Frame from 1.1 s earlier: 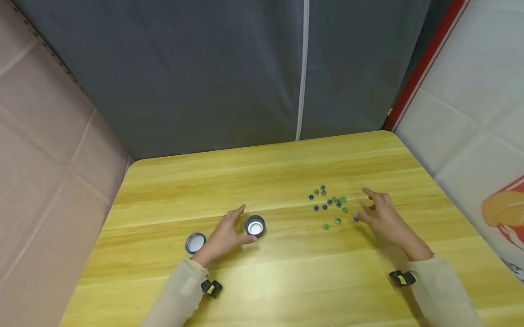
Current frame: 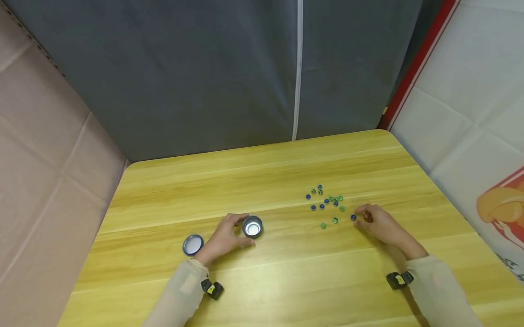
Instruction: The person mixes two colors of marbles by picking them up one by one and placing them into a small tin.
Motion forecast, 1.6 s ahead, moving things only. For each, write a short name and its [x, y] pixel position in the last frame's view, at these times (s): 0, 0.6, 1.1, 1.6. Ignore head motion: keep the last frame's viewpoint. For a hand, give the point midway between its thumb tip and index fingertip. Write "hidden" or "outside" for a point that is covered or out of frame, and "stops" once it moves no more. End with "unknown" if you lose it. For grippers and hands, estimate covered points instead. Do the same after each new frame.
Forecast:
blue marble: [353, 217] [353, 217] [349, 215] [329, 205]
right hand: [356, 219] [355, 221] [352, 217] [331, 207]

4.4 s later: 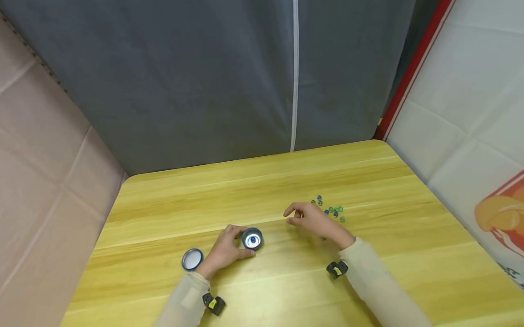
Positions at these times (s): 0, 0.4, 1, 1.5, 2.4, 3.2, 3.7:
green marble: [336, 232] [336, 232] [336, 232] [336, 232] [337, 233] [329, 220] [311, 218]
right hand: [286, 220] [307, 216] [333, 220] [338, 229] [337, 232] [330, 221] [310, 219]

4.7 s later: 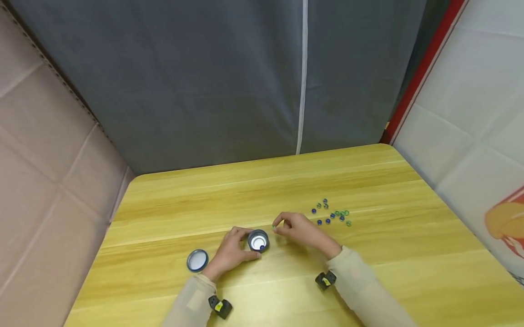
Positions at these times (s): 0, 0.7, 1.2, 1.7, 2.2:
green marble: [273, 227] [263, 235] [263, 237] [260, 240] [260, 240]
right hand: [273, 231] [261, 237] [261, 240] [264, 238] [273, 231]

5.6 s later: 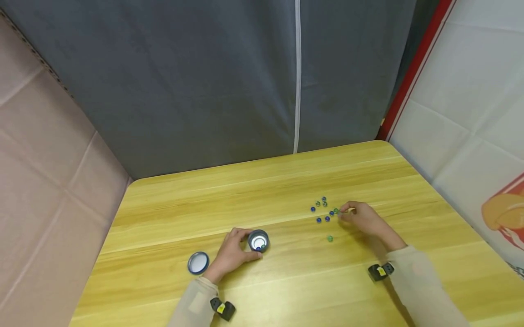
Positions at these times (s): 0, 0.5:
green marble: [341, 215] [318, 217]
right hand: [341, 215] [319, 219]

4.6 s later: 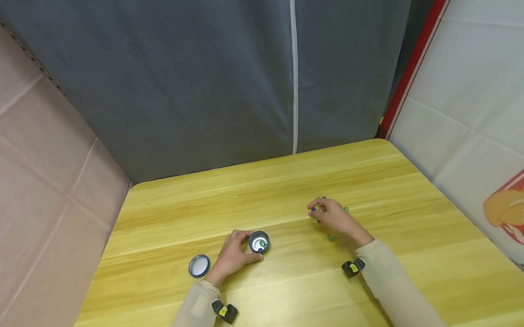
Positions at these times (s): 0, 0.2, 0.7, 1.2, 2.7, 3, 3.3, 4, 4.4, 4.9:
blue marble: hidden hidden hidden hidden [342, 217] [341, 216] [342, 216] [339, 214] [329, 215] [309, 218]
right hand: [310, 212] [314, 212] [330, 209] [338, 208] [343, 219] [343, 220] [343, 219] [340, 215] [330, 214] [309, 218]

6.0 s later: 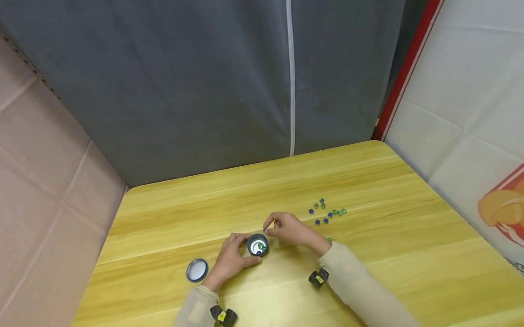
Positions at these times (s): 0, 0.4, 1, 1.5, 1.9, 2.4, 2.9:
blue marble: [266, 231] [261, 236] [262, 239] [261, 245] stops
right hand: [264, 233] [259, 239] [260, 241] [263, 240] [271, 235] [288, 223] [305, 217]

